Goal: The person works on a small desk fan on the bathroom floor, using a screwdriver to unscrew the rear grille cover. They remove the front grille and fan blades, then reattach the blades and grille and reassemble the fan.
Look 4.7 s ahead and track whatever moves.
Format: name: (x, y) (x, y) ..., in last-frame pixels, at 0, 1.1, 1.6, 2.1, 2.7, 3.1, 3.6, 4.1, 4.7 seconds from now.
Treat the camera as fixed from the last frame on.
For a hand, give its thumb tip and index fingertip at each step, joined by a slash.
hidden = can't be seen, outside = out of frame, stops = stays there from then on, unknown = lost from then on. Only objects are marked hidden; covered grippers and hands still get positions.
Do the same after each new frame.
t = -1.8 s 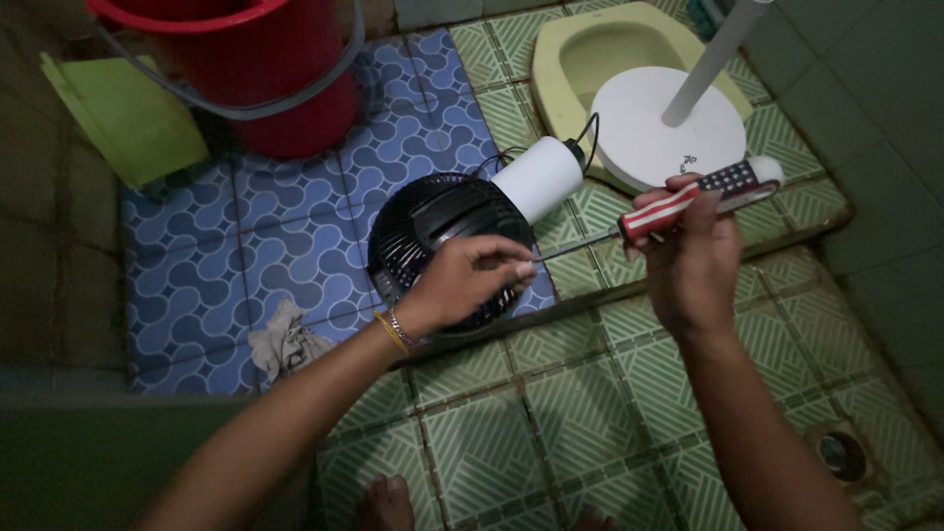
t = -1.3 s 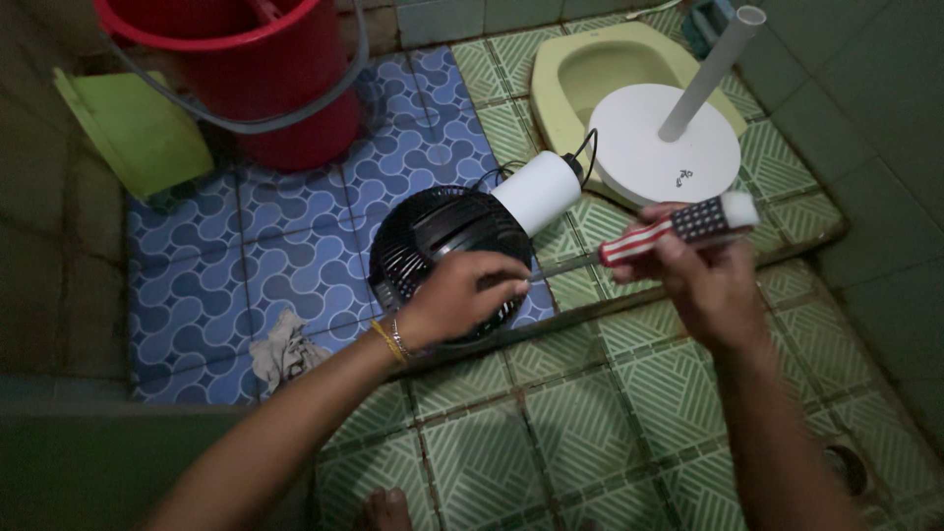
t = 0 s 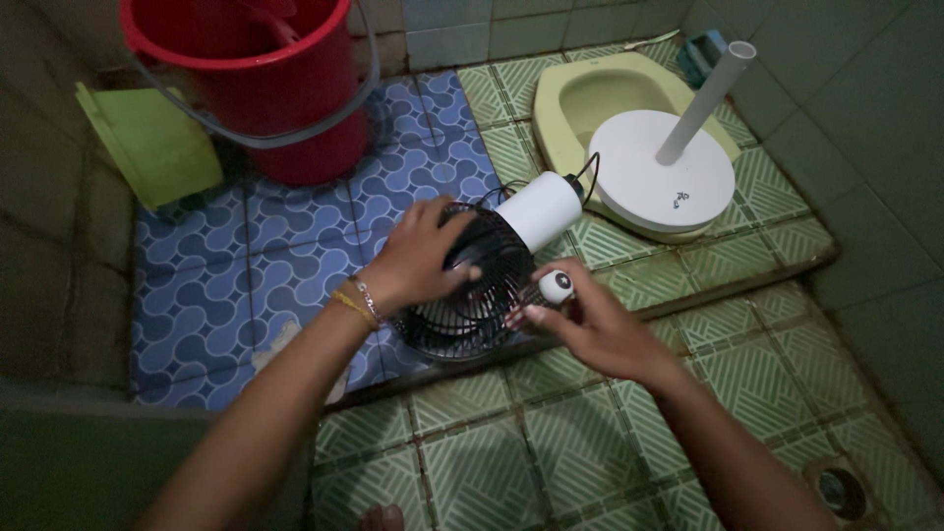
black and white desk fan: (469, 271) (456, 265) (455, 261) (450, 254) (457, 255) (452, 252) stops
screwdriver with stars-and-stripes handle: (546, 292) (485, 295) hidden hidden hidden hidden hidden hidden hidden
left hand: (474, 277)/(471, 217) (456, 292)/(453, 214) (451, 289)/(451, 213) (447, 286)/(446, 206) (447, 291)/(452, 209) (447, 293)/(449, 209) (437, 290)/(440, 207) stops
right hand: (533, 312)/(536, 283) (473, 325)/(472, 286) (456, 313)/(463, 273) (441, 317)/(429, 275) (461, 317)/(446, 288) (464, 310)/(464, 287) (467, 322)/(443, 287) (456, 317)/(445, 288) (453, 311)/(445, 279)

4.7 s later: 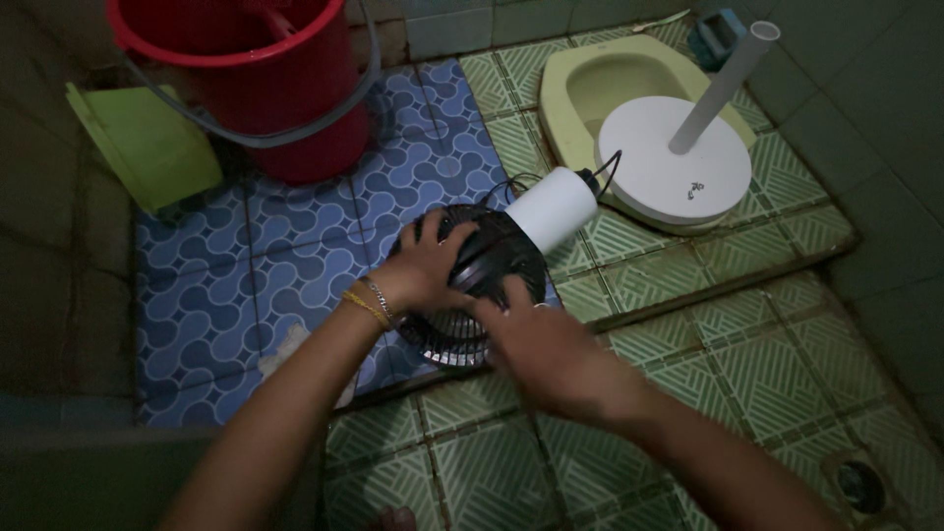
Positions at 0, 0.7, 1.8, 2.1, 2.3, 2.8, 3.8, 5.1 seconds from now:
right hand: (498, 345)/(487, 309) (490, 341)/(497, 312) (487, 325)/(499, 309) (501, 343)/(506, 321) (476, 338)/(486, 311) (487, 347)/(493, 316) (500, 334)/(514, 323) (524, 365)/(515, 339)

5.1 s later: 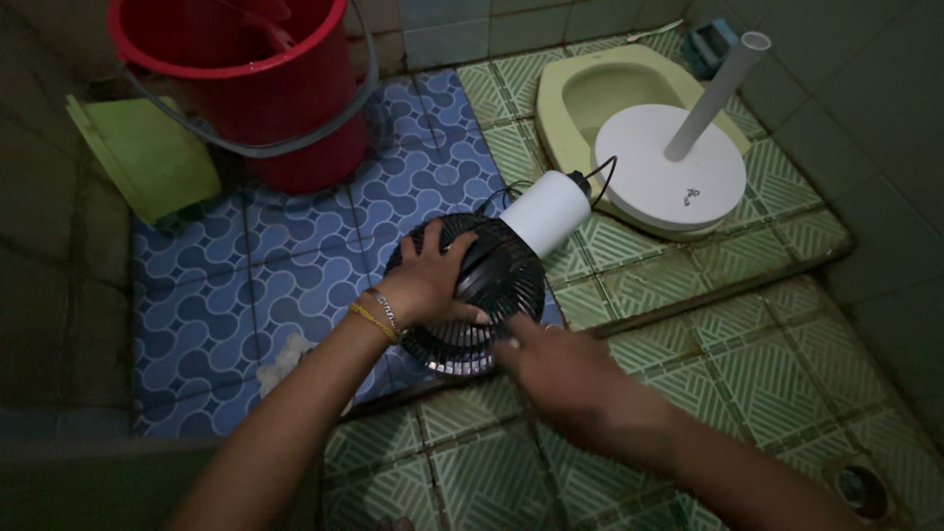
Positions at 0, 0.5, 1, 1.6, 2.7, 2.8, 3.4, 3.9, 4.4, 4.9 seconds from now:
black and white desk fan: (476, 282) (470, 282) (469, 284) (476, 281) (472, 275) (471, 276) (475, 279) (497, 279) (496, 281) (479, 271)
screwdriver with stars-and-stripes handle: hidden hidden hidden hidden hidden hidden hidden (525, 320) (539, 304) (576, 310)
left hand: (481, 328)/(471, 234) (476, 329)/(466, 236) (476, 328)/(468, 235) (483, 327)/(474, 234) (476, 321)/(468, 229) (478, 322)/(469, 230) (479, 324)/(472, 231) (489, 316)/(490, 230) (491, 317)/(489, 230) (477, 309)/(471, 223)
right hand: (517, 372)/(509, 347) (496, 354)/(510, 333) (519, 377)/(489, 348) (515, 366)/(504, 340) (509, 354)/(481, 317) (499, 343)/(498, 316) (491, 352)/(500, 314) (520, 354)/(519, 328) (531, 341)/(536, 316) (550, 326)/(556, 324)

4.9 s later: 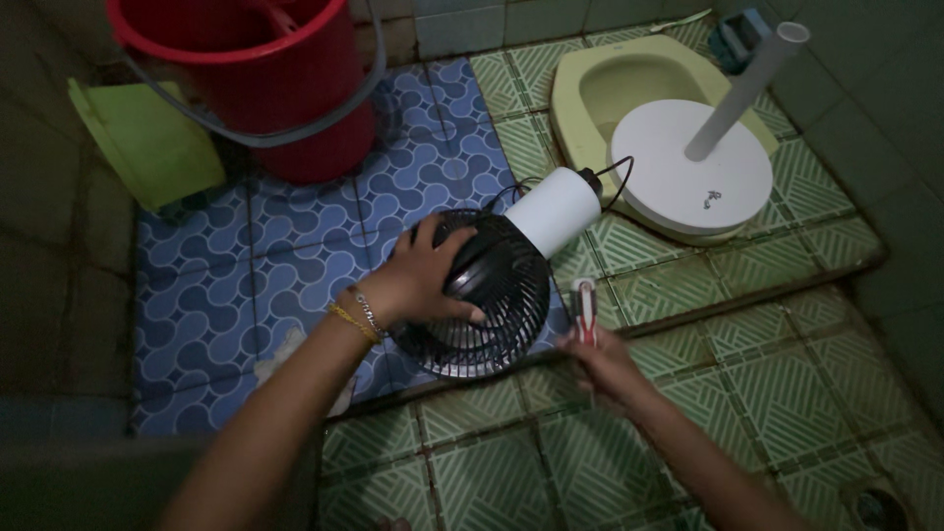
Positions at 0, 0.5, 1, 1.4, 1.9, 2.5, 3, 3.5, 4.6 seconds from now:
black and white desk fan: (479, 282) (471, 278) (466, 261) (482, 254) (492, 261) (497, 266) (497, 266) (511, 271) (522, 266)
screwdriver with stars-and-stripes handle: (586, 324) (563, 333) (552, 312) (574, 272) (589, 258) (609, 246) (592, 261) (606, 259) (632, 258)
left hand: (476, 324)/(473, 229) (460, 309)/(465, 227) (453, 265)/(443, 194) (493, 277)/(453, 200) (485, 274)/(490, 226) (437, 205)/(430, 188) (449, 227)/(445, 238) (471, 243)/(440, 242) (468, 222)/(447, 234)
right hand: (557, 340)/(564, 338) (529, 337)/(526, 316) (534, 305)/(534, 300) (556, 270)/(549, 262) (565, 247)/(560, 250) (576, 243)/(574, 239) (567, 275)/(579, 282) (581, 272)/(579, 260) (610, 270)/(600, 255)

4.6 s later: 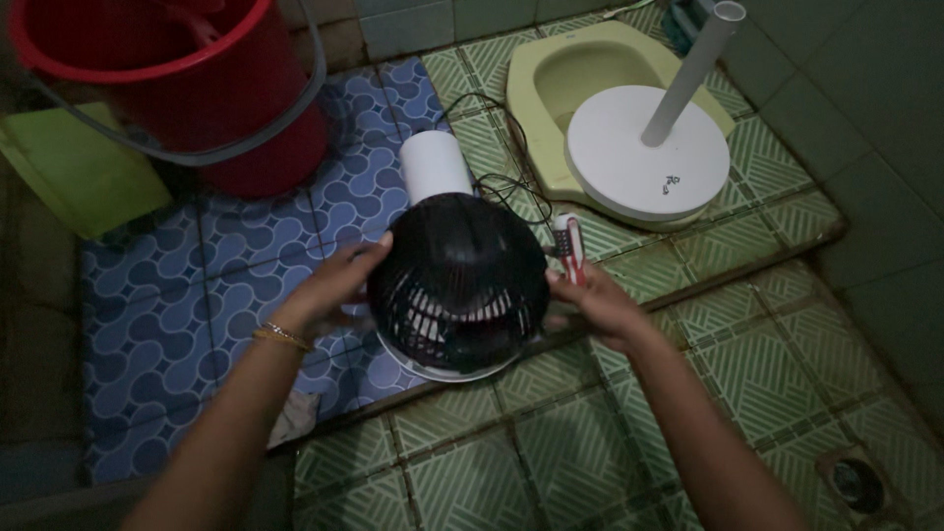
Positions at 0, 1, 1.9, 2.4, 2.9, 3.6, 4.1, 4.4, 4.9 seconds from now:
black and white desk fan: (456, 277) (452, 262) (452, 257) (450, 262) (451, 270) (446, 292) (443, 297) (446, 301) (449, 300)
screwdriver with stars-and-stripes handle: (572, 260) (570, 232) (573, 225) (570, 232) (570, 247) (559, 286) (550, 290) (552, 294) (559, 300)
left hand: (385, 238)/(377, 250) (374, 201)/(383, 233) (371, 190)/(377, 226) (371, 202)/(377, 228) (375, 217)/(377, 226) (383, 259)/(379, 257) (383, 268)/(382, 261) (393, 271)/(387, 261) (401, 271)/(399, 262)
right hand: (548, 275)/(542, 258) (544, 248)/(535, 236) (543, 240)/(535, 223) (539, 250)/(534, 239) (542, 265)/(545, 265) (534, 296)/(535, 280) (527, 300)/(533, 301) (530, 302)/(532, 297) (530, 305)/(531, 289)

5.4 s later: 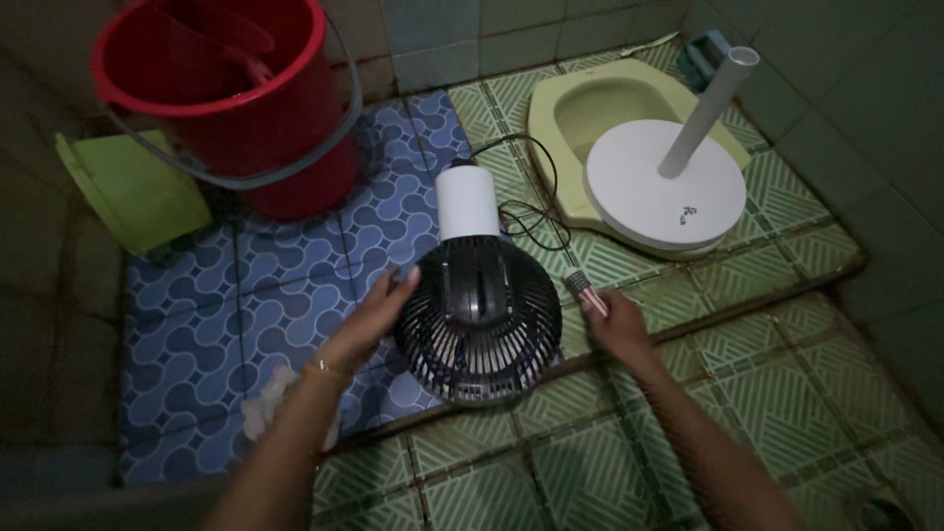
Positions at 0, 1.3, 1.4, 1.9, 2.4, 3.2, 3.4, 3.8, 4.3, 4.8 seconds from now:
black and white desk fan: (476, 307) (443, 303) (436, 309) (455, 346) (472, 358) (476, 329) (480, 328) (486, 334) stops
screwdriver with stars-and-stripes handle: (592, 301) (563, 428) (563, 428) (563, 428) hidden hidden hidden hidden hidden hidden
left hand: (418, 263)/(401, 262) (296, 303)/(378, 291) (299, 312)/(381, 311) (331, 343)/(411, 376) (379, 339)/(427, 397) (372, 321)/(426, 369) (376, 326)/(422, 361) (383, 338)/(414, 341) (384, 340)/(404, 333) (387, 339)/(416, 332)
right hand: (577, 295)/(589, 290) (607, 295)/(563, 212) (591, 323)/(554, 217) (541, 289)/(522, 265) (539, 301)/(528, 299) (536, 278)/(526, 285) (541, 275)/(530, 283) (567, 296)/(547, 296) (570, 303)/(555, 307) (576, 294)/(557, 295)

